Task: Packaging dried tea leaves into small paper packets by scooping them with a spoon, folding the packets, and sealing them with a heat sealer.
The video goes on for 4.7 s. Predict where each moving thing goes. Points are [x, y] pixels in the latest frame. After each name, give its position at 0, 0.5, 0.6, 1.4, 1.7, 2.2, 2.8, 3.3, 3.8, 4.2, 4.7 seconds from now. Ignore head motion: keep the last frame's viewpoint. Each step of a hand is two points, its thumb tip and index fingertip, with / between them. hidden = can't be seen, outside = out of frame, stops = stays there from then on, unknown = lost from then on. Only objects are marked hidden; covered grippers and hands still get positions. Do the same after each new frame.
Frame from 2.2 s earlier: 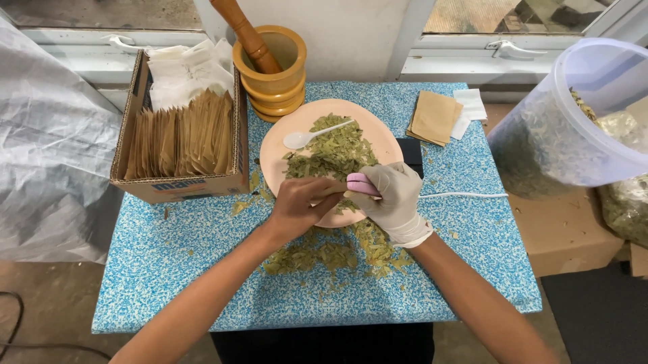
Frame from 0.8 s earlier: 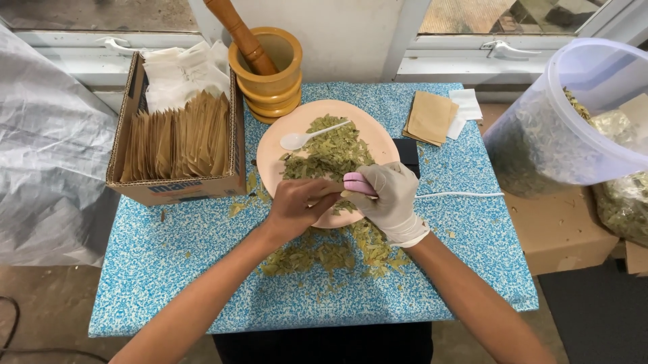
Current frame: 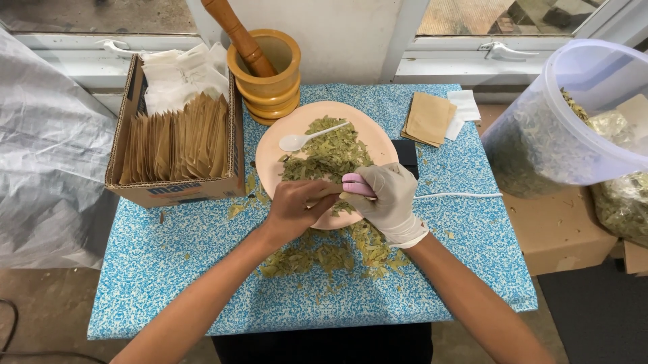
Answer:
brown paper packet: [330, 189] [330, 189] [330, 189] [326, 176] stops
left hand: [336, 192]/[343, 190] [336, 192]/[343, 190] [336, 193]/[342, 190] [328, 183]/[324, 185] [331, 181]/[316, 193] [332, 181]/[315, 196] [331, 184]/[324, 188] [330, 185]/[326, 186] [330, 183]/[327, 181] [325, 175]/[315, 182] [326, 176]/[314, 186]
right hand: [339, 186]/[354, 183] [339, 187]/[353, 179] [339, 188]/[352, 176] [345, 176]/[359, 168] [344, 175]/[357, 173] [347, 175]/[358, 178] [347, 175]/[357, 176] [347, 176]/[359, 176] [346, 174]/[356, 176] [344, 176]/[357, 174] [350, 176]/[353, 176]

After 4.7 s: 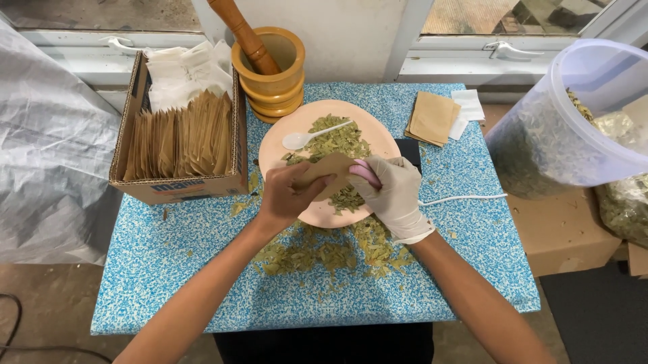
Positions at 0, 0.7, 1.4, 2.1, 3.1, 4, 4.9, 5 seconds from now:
brown paper packet: [327, 173] [328, 173] [327, 173] [328, 173] [328, 177] [328, 179] [330, 186] [329, 188]
left hand: [330, 175]/[318, 185] [330, 175]/[319, 184] [329, 174]/[319, 183] [333, 179]/[315, 193] [334, 183]/[331, 184] [334, 186]/[334, 183] [338, 187]/[329, 198] [340, 188]/[333, 199]
right hand: [353, 175]/[357, 175] [351, 175]/[358, 174] [353, 176]/[356, 170] [350, 177]/[355, 174] [350, 179]/[356, 174] [349, 180]/[356, 175] [345, 183]/[356, 183] [342, 188]/[354, 181]

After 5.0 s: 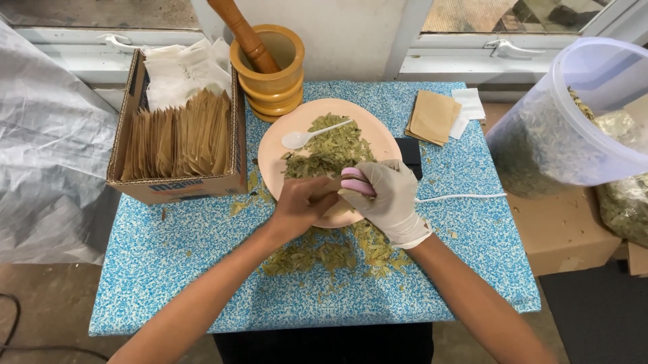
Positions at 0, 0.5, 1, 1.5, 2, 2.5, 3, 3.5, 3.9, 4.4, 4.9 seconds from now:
pink heat sealer: [357, 183] [359, 183] [361, 181] [363, 180] [362, 181] [365, 174] stops
right hand: [342, 187]/[354, 180] [341, 181]/[356, 183] [344, 181]/[354, 180] [345, 178]/[354, 177] [346, 180]/[358, 180] [352, 174]/[358, 174] stops

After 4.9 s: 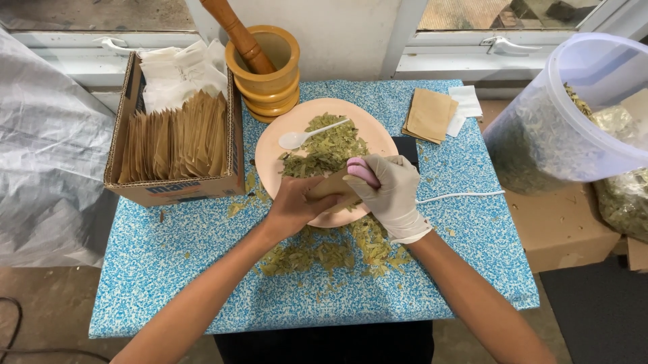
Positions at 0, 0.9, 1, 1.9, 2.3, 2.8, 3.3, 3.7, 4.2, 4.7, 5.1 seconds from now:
pink heat sealer: [361, 171] [373, 165] [391, 156] [463, 189] [467, 193] [461, 201] stops
brown paper packet: [333, 188] [338, 184] [343, 183] [338, 177] [336, 176] [334, 184] [220, 150] [76, 132] [104, 134] [114, 134] [108, 135]
left hand: [336, 197]/[332, 198] [336, 197]/[335, 189] [335, 194]/[335, 184] [338, 192]/[331, 178] [334, 188]/[328, 176] [325, 190]/[326, 178] [204, 174]/[200, 173] [83, 160]/[65, 168] [101, 160]/[96, 168] [116, 157]/[108, 170] [108, 162]/[97, 163]
right hand: [344, 173]/[353, 172] [356, 161]/[363, 155] [372, 152]/[380, 140] [423, 169]/[453, 159] [423, 168]/[456, 156] [350, 184]/[381, 122] [241, 132]/[226, 126] [117, 158]/[100, 129] [130, 159]/[135, 146] [135, 154]/[137, 144] [136, 154]/[139, 142]

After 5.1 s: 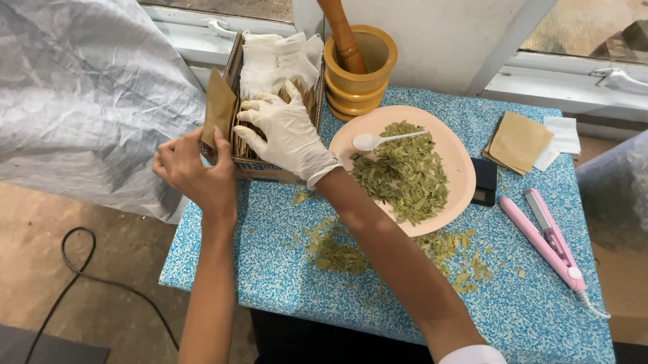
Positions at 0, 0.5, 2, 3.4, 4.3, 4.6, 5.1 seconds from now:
brown paper packet: [519, 142] [519, 142] [519, 142] [519, 142] [519, 142] [531, 145] [535, 147]
left hand: [214, 132]/[205, 131] [222, 132]/[217, 112] [224, 141]/[230, 124] [229, 137]/[230, 122] [503, 208]/[517, 184] [529, 210]/[523, 185] [530, 219]/[527, 196]
right hand: [236, 129]/[238, 119] [233, 130]/[232, 101] [227, 138]/[227, 110] [308, 65]/[260, 65] [528, 180]/[534, 153] [531, 169]/[529, 166] [546, 170]/[556, 170]

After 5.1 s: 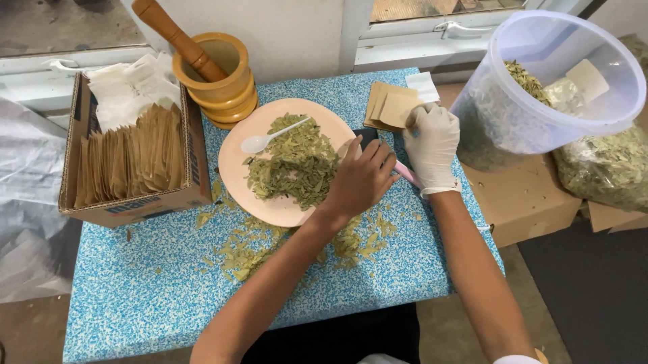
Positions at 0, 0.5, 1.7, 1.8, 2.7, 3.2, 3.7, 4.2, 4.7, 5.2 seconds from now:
brown paper packet: [400, 109] [409, 95] [284, 181] [282, 181] [291, 164] [288, 162] [294, 161] [296, 173] [291, 178] [294, 178]
left hand: [399, 175]/[392, 156] [397, 171]/[397, 146] [308, 196]/[250, 133] [303, 193]/[247, 137] [287, 170]/[278, 137] [291, 164]/[301, 157] [289, 167]/[292, 163] [291, 186]/[297, 161] [296, 190]/[295, 149] [287, 188]/[300, 164]
right hand: [409, 127]/[413, 125] [413, 113]/[422, 118] [294, 163]/[291, 159] [293, 162]/[289, 154] [296, 168]/[293, 168] [291, 168]/[296, 175] [298, 163]/[302, 176] [297, 159]/[292, 159] [290, 163]/[274, 167] [266, 198]/[270, 189]

